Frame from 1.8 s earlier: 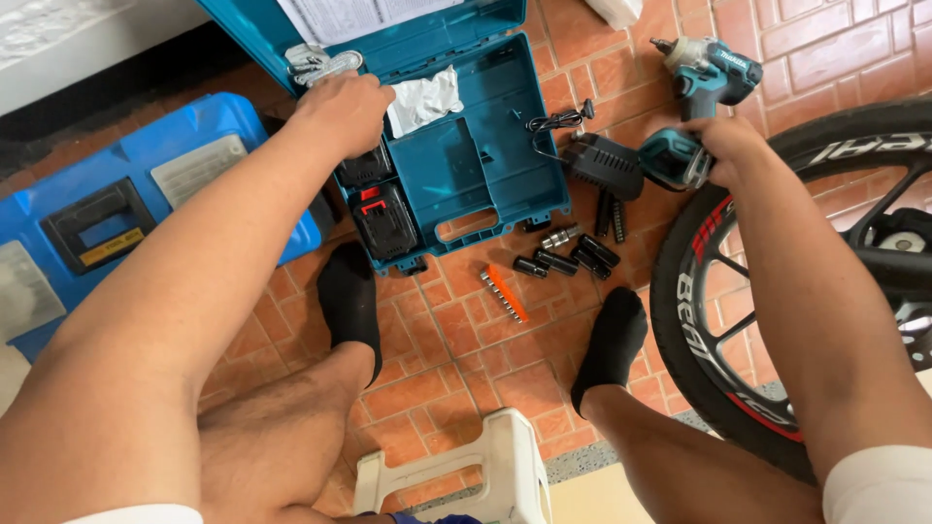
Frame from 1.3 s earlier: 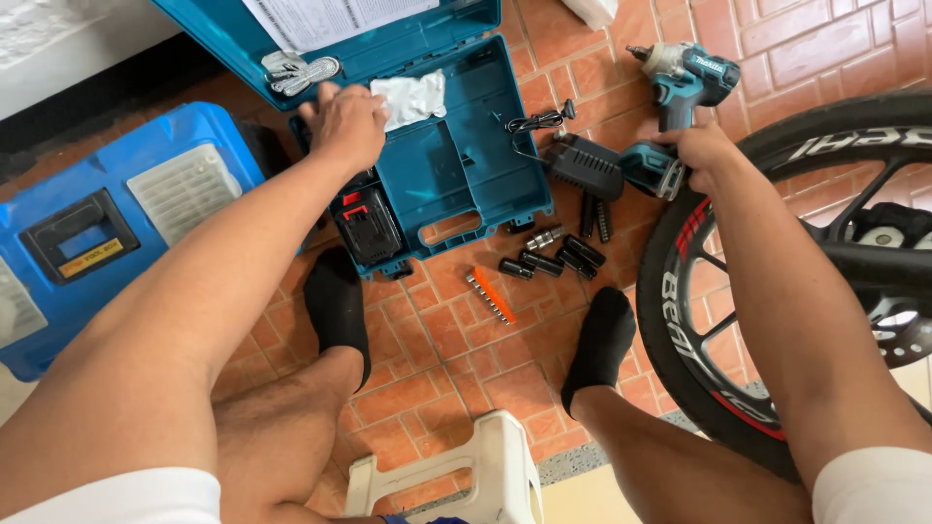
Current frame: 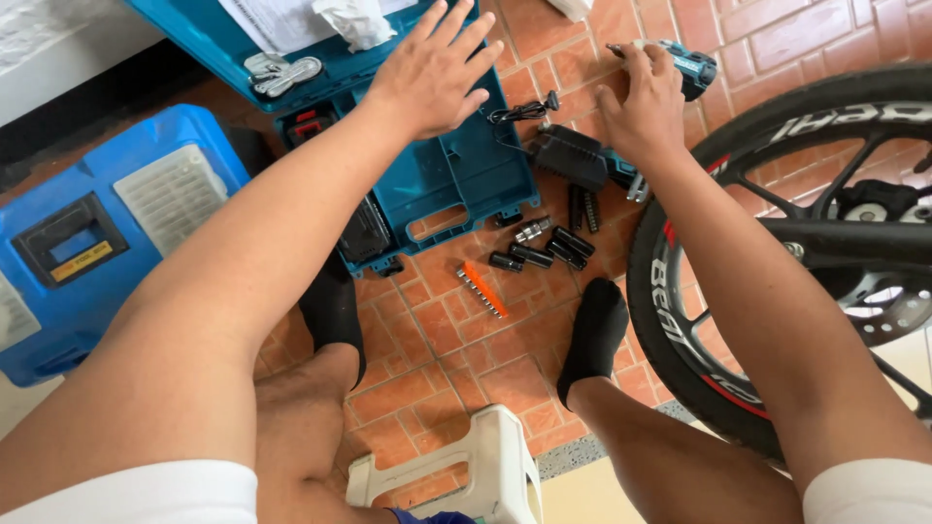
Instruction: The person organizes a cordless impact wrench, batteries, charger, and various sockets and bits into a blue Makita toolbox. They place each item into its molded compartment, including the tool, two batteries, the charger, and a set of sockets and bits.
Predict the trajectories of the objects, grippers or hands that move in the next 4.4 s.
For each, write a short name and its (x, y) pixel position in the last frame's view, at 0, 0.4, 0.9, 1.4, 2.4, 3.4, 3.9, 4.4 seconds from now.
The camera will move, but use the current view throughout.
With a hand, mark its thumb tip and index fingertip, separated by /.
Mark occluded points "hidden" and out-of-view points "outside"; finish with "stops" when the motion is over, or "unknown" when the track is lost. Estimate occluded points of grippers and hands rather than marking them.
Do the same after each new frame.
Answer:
teal cordless impact wrench: (681, 84) (652, 105) (669, 85) (568, 81) (422, 86) (459, 112) stops
black battery charger with cord: (569, 156) (569, 156) (569, 156) (569, 156) (569, 156) (579, 142) stops
left hand: (487, 94)/(502, 42) (542, 137)/(560, 87) (508, 136)/(523, 90) (453, 79)/(454, 89) (443, 67)/(406, 46) (463, 106)/(425, 117) (465, 103)/(452, 124) (400, 126)/(389, 109)
right hand: (604, 88)/(622, 51) (627, 133)/(674, 115) (649, 108)/(659, 106) (556, 96)/(585, 79) (511, 104)/(500, 92) (580, 169)/(588, 115) (579, 169)/(589, 114) (564, 165)/(586, 110)

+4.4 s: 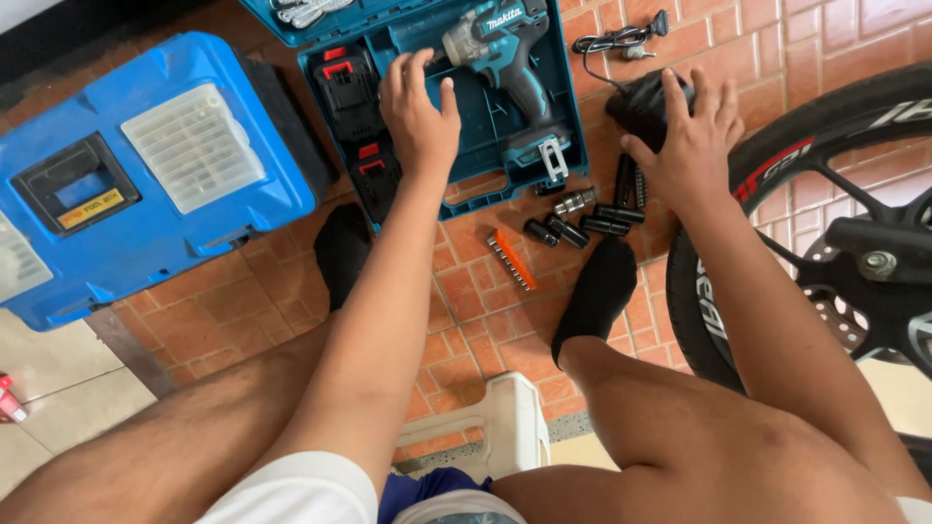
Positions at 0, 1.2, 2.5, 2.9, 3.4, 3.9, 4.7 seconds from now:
black battery charger with cord: (647, 108) (655, 118) (655, 110) (663, 98) (496, 120) (441, 120) (435, 112)
left hand: (444, 78)/(434, 57) (438, 60)/(439, 46) (395, 72)/(403, 50) (389, 150)/(388, 129) (392, 119)/(411, 77) (403, 147)/(388, 115) (420, 127)/(368, 81)
right hand: (625, 138)/(661, 76) (547, 186)/(549, 136) (646, 128)/(690, 62) (653, 124)/(700, 68) (510, 170)/(522, 107) (462, 149)/(450, 139) (508, 109)/(495, 88)

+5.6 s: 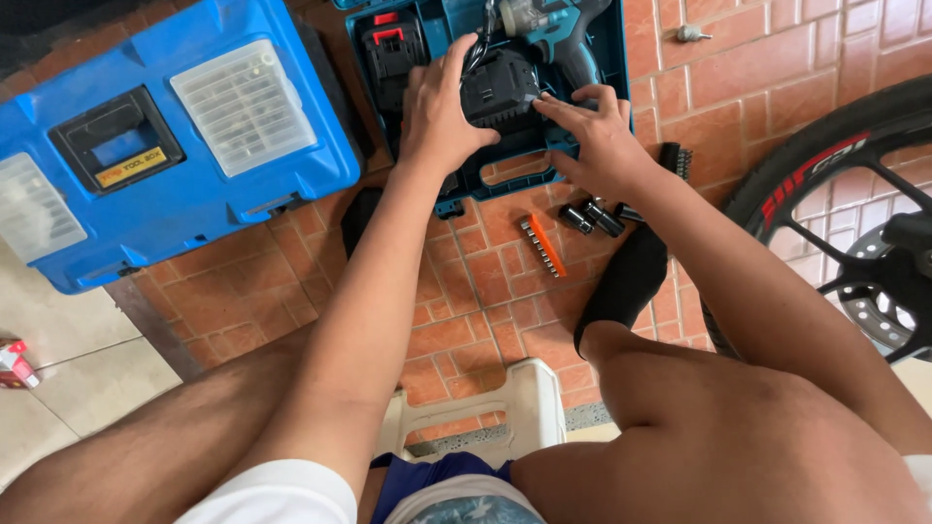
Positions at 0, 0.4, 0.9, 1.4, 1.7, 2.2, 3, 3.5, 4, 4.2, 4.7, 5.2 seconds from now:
black battery charger with cord: (498, 90) (500, 93) (493, 108) (486, 107) (486, 107) (490, 104) (491, 103) stops
orange rail of small sockets: (543, 246) (543, 246) (543, 246) (543, 246) (543, 246) (543, 246) (543, 246) (543, 246) (543, 246) (550, 259) (590, 241) (632, 176)
left hand: (497, 136)/(475, 41) (520, 120)/(470, 91) (466, 134)/(466, 125) (462, 139)/(459, 110) (455, 112)/(456, 84) (473, 108)/(465, 75) (491, 147)/(487, 78) (489, 116)/(490, 81) (548, 199)/(547, 197) (530, 249)/(548, 240) (565, 237)/(574, 229) (622, 195)/(620, 172)
right hand: (554, 155)/(538, 100) (526, 141)/(524, 77) (523, 114)/(515, 81) (534, 121)/(518, 108) (547, 117)/(538, 102) (565, 120)/(547, 90) (543, 96)/(511, 61) (547, 116)/(522, 93) (618, 107)/(598, 98) (639, 129)/(617, 118) (645, 161)/(631, 156) (654, 178)/(652, 162)

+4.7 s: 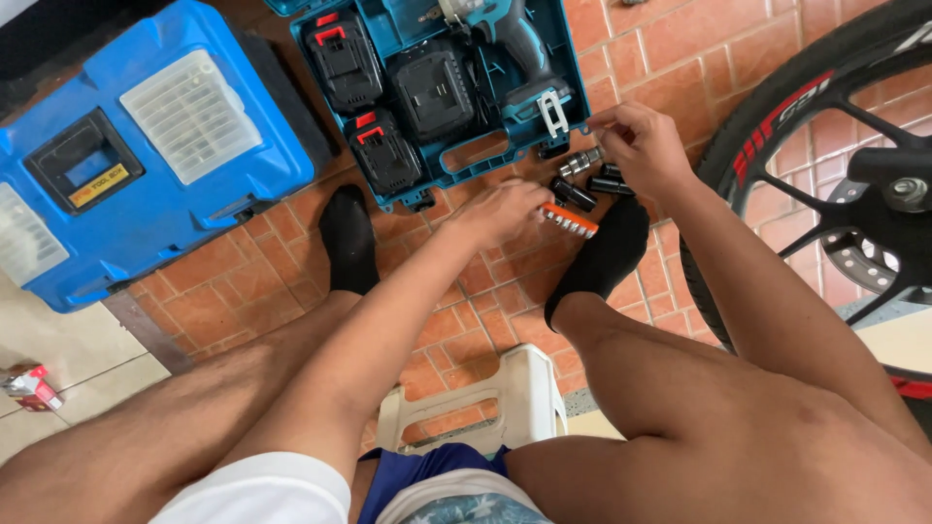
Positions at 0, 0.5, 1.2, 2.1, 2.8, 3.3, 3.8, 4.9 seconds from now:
teal cordless impact wrench: (518, 39) (518, 39) (518, 39) (522, 24) (703, 15) (705, 33) (711, 22) (711, 22)
orange rail of small sockets: (565, 218) (590, 145) (505, 55) (443, 40) (544, 65) (554, 66) (485, 66) (503, 132)
left hand: (539, 216)/(548, 207) (581, 165)/(578, 142) (477, 85)/(472, 56) (406, 69)/(414, 54) (505, 58)/(513, 58) (518, 58)/(522, 66) (442, 56)/(450, 74) (447, 133)/(420, 59)
right hand: (603, 129)/(589, 125) (611, 143)/(608, 128) (573, 54)/(572, 54) (515, 57)/(540, 13) (691, 24)/(721, 1) (701, 42)/(720, 11) (549, 105)/(543, 41) (539, 121)/(532, 110)

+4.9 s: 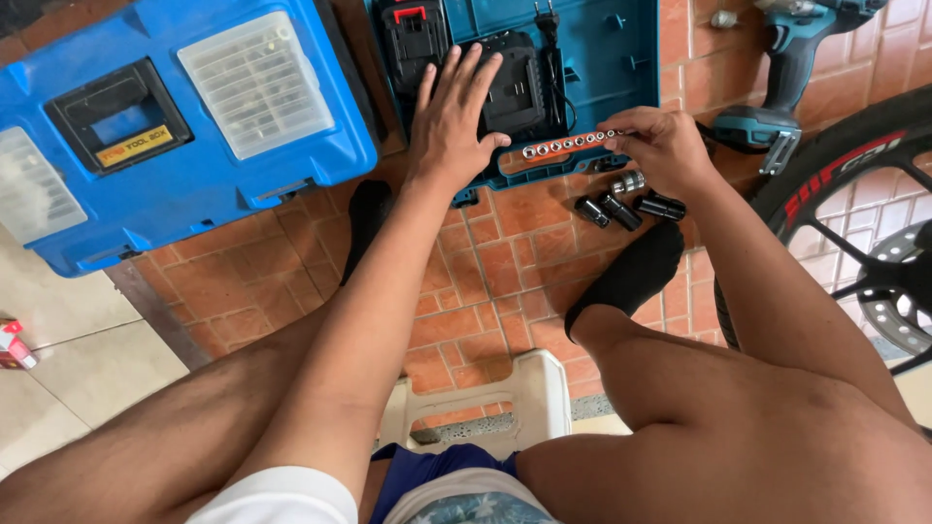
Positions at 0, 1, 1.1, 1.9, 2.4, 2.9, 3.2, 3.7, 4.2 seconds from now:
black battery charger with cord: (510, 84) (529, 88) (532, 93) (536, 95) (526, 95) (527, 96) (531, 92) (534, 74) (539, 87)
orange rail of small sockets: (565, 146) (600, 70) (606, 75) (589, 64) (612, 70) (618, 73) (613, 83) (637, 80) (646, 87)
left hand: (507, 138)/(498, 59) (518, 55)/(518, 2) (509, 40)/outside (537, 58)/(546, 31) (548, 29)/(544, 34) (504, 150)/(549, 67) (502, 123)/(544, 66) (561, 99)/(510, 34) (570, 110)/(512, 57)
right hand: (606, 141)/(600, 127) (630, 96)/(630, 89) (629, 99)/(630, 91) (606, 99)/(614, 89) (633, 91)/(633, 84) (643, 94)/(641, 89) (643, 107)/(642, 100) (672, 111)/(670, 108) (679, 114)/(675, 113)

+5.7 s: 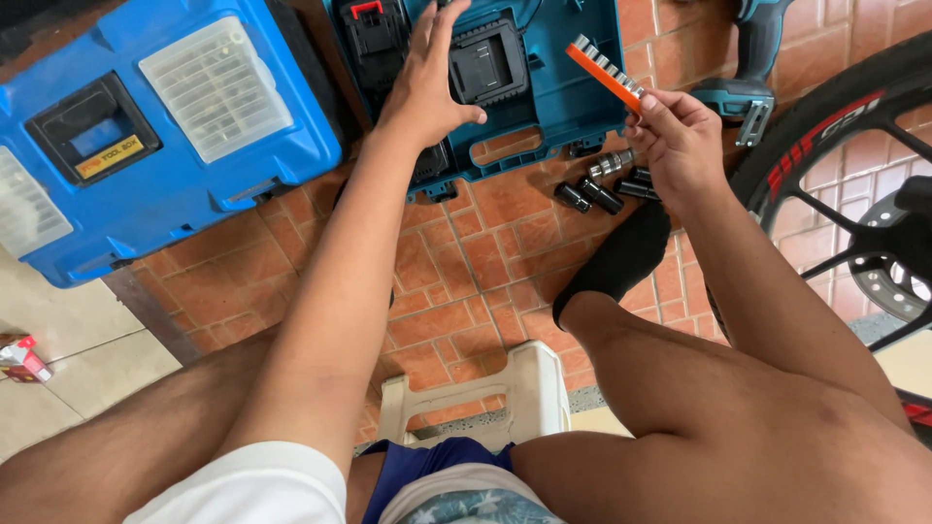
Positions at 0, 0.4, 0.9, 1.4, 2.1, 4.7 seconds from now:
orange rail of small sockets: (607, 74) (603, 71) (596, 75) (584, 74) (547, 126) (489, 133)
left hand: (486, 113)/(467, 5) (482, 80)/outside (490, 74)/(460, 27) (473, 69)/(472, 37) (470, 63)/(471, 20) unknown
right hand: (644, 99)/(641, 97) (644, 96)/(642, 92) (635, 100)/(635, 96) (624, 104)/(623, 95) (585, 129)/(584, 117) (536, 127)/(517, 127)

